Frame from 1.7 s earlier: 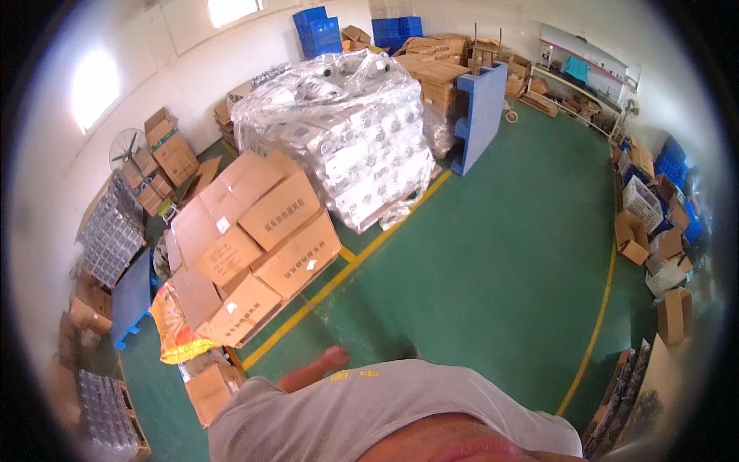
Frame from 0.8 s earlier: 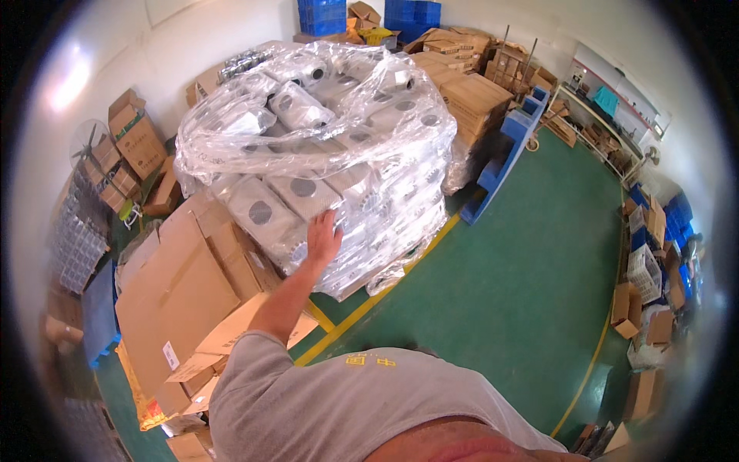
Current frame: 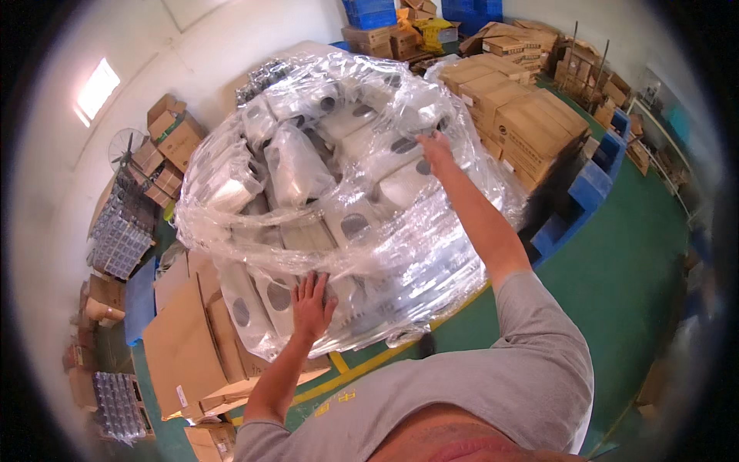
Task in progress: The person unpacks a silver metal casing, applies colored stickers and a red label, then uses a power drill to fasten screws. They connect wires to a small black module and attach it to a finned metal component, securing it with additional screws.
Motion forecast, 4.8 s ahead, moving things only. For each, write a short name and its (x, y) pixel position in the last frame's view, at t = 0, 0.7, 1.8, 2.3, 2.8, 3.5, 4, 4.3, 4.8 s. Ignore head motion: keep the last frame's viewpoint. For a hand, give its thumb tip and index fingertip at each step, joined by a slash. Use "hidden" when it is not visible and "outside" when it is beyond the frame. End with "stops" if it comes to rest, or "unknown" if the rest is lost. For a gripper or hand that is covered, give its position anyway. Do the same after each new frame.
silver metal casing: (423, 113) (400, 109) (430, 338) (361, 455) outside outside outside hidden hidden
clear plastic bag: (423, 113) (400, 109) (423, 335) (355, 457) outside outside outside hidden hidden
left hand: (334, 300)/(324, 275) (336, 304)/(324, 276) (313, 313)/(320, 294) outside/(314, 448) outside outside outside outside outside
right hand: (415, 137)/(424, 133) (415, 101)/(417, 111) (535, 344)/(514, 329) (415, 410)/(407, 406) outside outside outside outside outside

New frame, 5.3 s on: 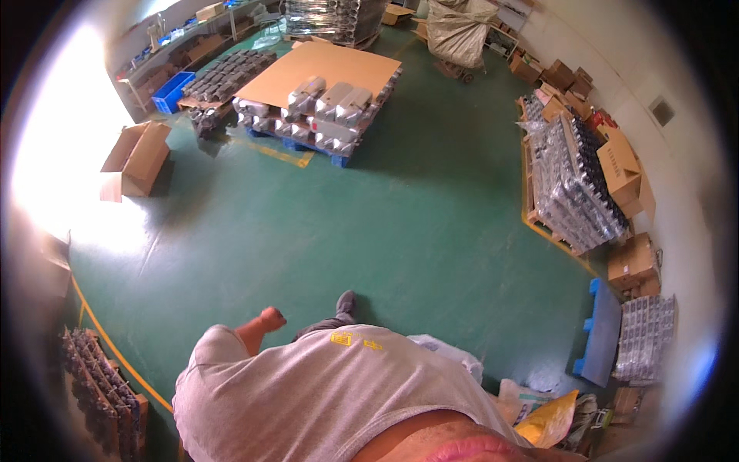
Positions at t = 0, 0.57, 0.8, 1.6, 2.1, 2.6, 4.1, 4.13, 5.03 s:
silver metal casing: hidden hidden hidden hidden hidden (453, 46) (353, 6) (352, 6) (323, 20)
clear plastic bag: hidden hidden hidden hidden hidden (453, 58) (301, 36) stops
left hand: (286, 321)/(283, 322) (360, 182)/(359, 182) (355, 187)/(351, 190) (408, 72)/(405, 75) (397, 82)/(393, 85) (403, 44)/(395, 51) (297, 13)/(295, 17) (295, 12)/(293, 16) outside

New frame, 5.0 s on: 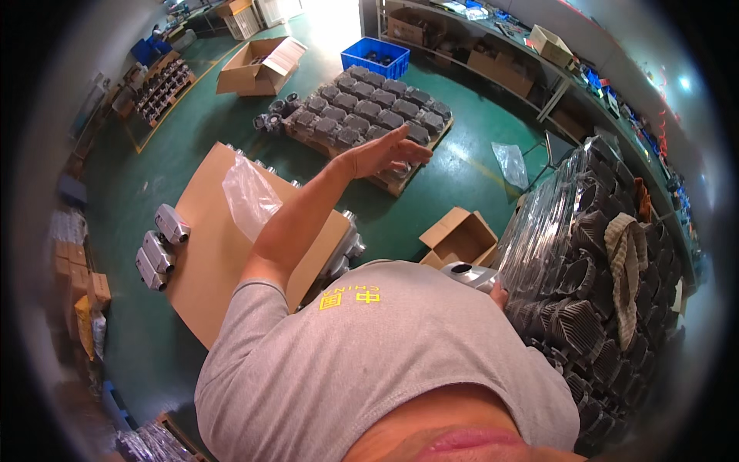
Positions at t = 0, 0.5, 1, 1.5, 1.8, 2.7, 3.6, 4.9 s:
silver metal casing: (471, 276) (480, 290) (474, 292) (470, 287) (469, 295) (468, 279) (483, 153) (539, 87)
left hand: (409, 124)/(432, 153) (414, 116)/(438, 145) (420, 158)/(440, 186) (414, 156)/(433, 183) (406, 156)/(425, 182) (344, 203)/(341, 207) (433, 98)/(428, 109) (528, 57)/(525, 66)
right hand: (495, 279)/(494, 290) (495, 294)/(492, 306) (496, 297)/(493, 308) (493, 291)/(491, 303) (493, 297)/(491, 309) (495, 279)/(491, 293) (523, 165)/(514, 170) (572, 95)/(567, 95)

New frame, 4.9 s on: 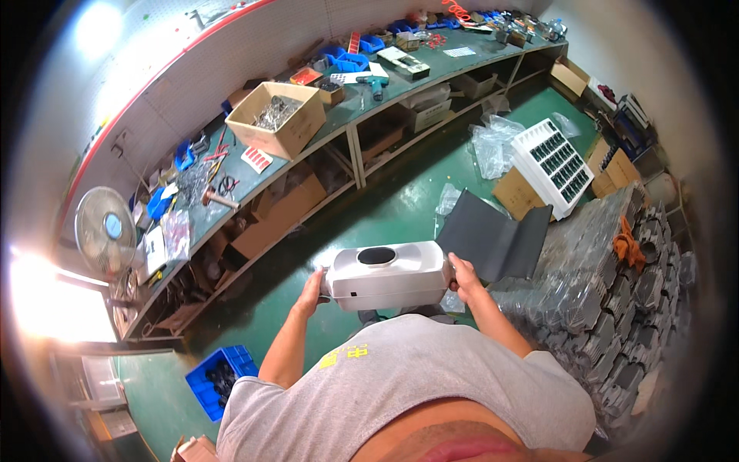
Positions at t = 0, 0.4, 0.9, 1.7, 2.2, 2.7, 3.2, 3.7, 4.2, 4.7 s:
silver metal casing: (385, 275) (398, 207) (423, 123) (409, 50) (399, 45) stops
white sheet of round holographic stickers: (350, 77) (350, 77) (350, 77) (350, 77) (350, 77) (350, 77) (352, 82) (351, 80) (351, 82) (353, 42)
left hand: (319, 268)/(331, 275) (341, 196)/(348, 209) (374, 115)/(382, 133) (397, 68)/(398, 80) (422, 62)/(416, 72) (411, 71)/(404, 82) (357, 87)/(349, 81) (356, 89)/(349, 81) (354, 88)/(350, 85) (351, 43)/(349, 47)
right hand: (451, 253)/(446, 263) (459, 203)/(452, 211) (469, 124)/(465, 129) (423, 41)/(423, 44) (382, 37)/(381, 42) (387, 39)/(385, 41) (468, 71)/(469, 74) (458, 72)/(460, 75) (457, 71)/(458, 73) (392, 39)/(391, 40)

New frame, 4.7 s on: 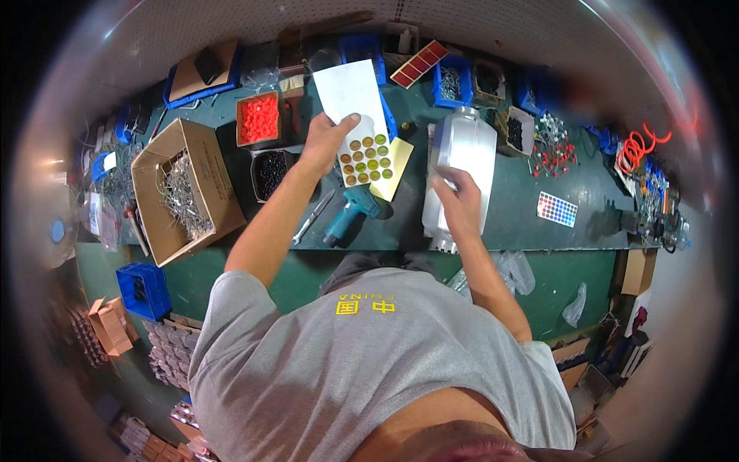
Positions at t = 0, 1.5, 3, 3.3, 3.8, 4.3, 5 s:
white sheet of round holographic stickers: (356, 122) (385, 153) (342, 103) stops
left hand: (355, 117)/(353, 115) (393, 180)/(396, 174) (458, 216)/(455, 220) (457, 223)/(452, 224) (436, 232)/(435, 226) (429, 233)/(427, 228) (420, 232)/(419, 228)
right hand: (437, 182)/(442, 171) (415, 178)/(409, 177) (476, 219)/(475, 209) (470, 226)/(469, 212) (475, 196)/(480, 189) stops

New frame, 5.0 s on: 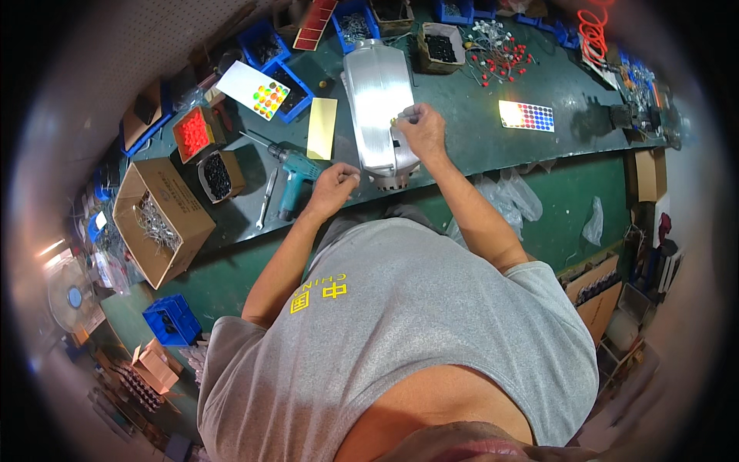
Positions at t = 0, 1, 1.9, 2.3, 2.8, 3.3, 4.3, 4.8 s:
yellow backing sheet with a red label: (322, 128) (328, 132) (346, 148) (279, 149) (279, 139) stops
left hand: (356, 178)/(358, 174) (315, 112)/(317, 115) (335, 161)/(327, 144) (290, 166)/(272, 155) (298, 155)/(295, 145) (398, 135)/(394, 128) (450, 148)/(449, 144) (502, 137)/(495, 104)
right hand: (397, 120)/(407, 114) (420, 139)/(426, 137) (366, 147)/(367, 137) (377, 147)/(376, 142) (478, 145)/(481, 140) (507, 120)/(507, 100) (533, 124)/(545, 105) (543, 110)/(540, 104)

